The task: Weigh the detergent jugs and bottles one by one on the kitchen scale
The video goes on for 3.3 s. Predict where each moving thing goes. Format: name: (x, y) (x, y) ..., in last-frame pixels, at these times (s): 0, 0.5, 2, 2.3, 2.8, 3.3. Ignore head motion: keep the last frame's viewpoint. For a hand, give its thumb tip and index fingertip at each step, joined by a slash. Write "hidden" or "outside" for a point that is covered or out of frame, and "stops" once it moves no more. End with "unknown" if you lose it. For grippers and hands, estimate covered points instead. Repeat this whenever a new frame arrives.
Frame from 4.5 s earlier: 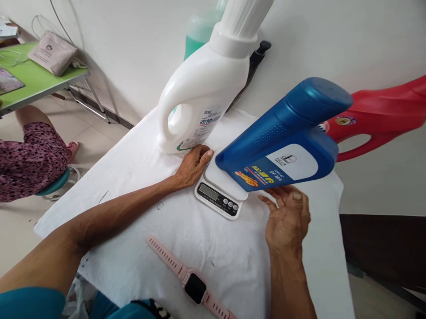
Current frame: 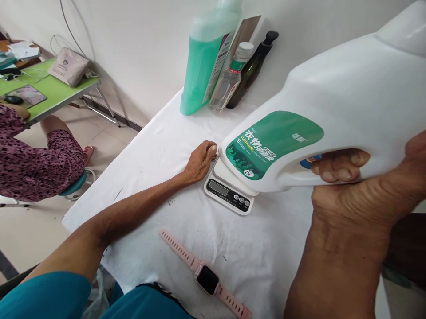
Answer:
white detergent jug with green label: (326, 122) (329, 122) (341, 116) (342, 114) (369, 90) hidden
right hand: outside/(364, 138) outside/(372, 125) (324, 186)/(299, 193) (425, 141)/(378, 156) outside/(403, 130) unknown

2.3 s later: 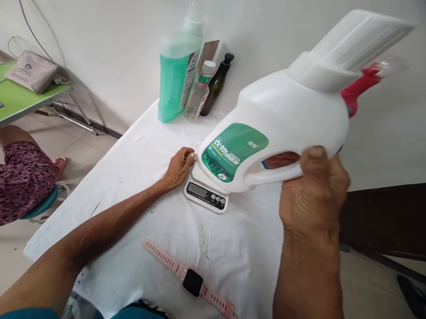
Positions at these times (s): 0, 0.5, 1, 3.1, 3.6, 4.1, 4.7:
white detergent jug with green label: (280, 124) (294, 107) hidden (268, 95) stops
clear bottle with white cap: (199, 92) (199, 92) (199, 92) (233, 120) (234, 147) (242, 142) (242, 142)
right hand: (321, 145)/(302, 156) (348, 96)/(315, 136) unknown

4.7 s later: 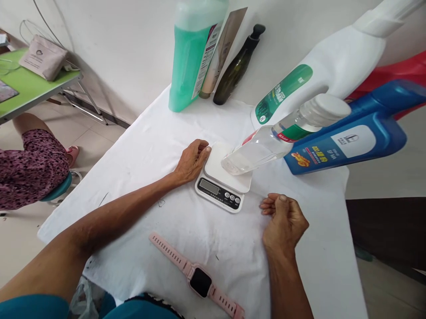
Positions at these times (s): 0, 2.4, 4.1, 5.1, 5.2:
dark green pump bottle: (236, 67) (236, 67) hidden (284, 134) (284, 134)
right hand: (282, 195)/(269, 197) (281, 143)/(330, 129) unknown

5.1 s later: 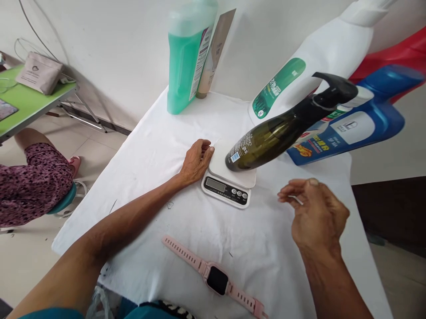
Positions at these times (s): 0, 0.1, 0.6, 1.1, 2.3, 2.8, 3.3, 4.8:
dark green pump bottle: (283, 128) (283, 128) (283, 128) (283, 128) hidden (347, 148) (340, 147) (340, 147)
right hand: (302, 178)/(290, 183) (291, 189)/(281, 196) (283, 191)/(271, 198) (273, 192)/(269, 198) unknown

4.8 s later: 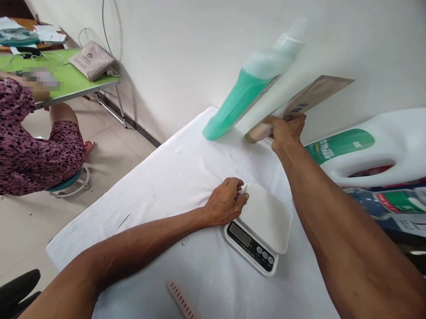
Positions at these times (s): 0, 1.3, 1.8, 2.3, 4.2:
beige squeeze tube: hidden (386, 212) (386, 212) (386, 212) (346, 159)

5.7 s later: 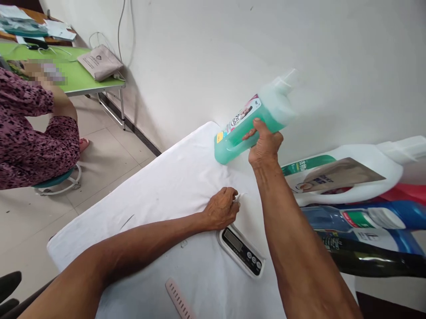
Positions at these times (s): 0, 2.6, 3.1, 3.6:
translucent jug of green detergent: (256, 122) hidden hidden (416, 266)
left hand: (238, 205)/(240, 199) (247, 211)/(253, 211) stops

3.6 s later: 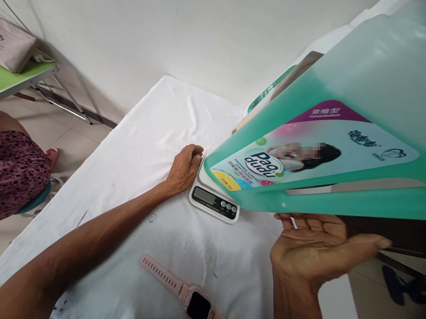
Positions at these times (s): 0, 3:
left hand: (197, 156)/(203, 153) (191, 150)/(194, 146)

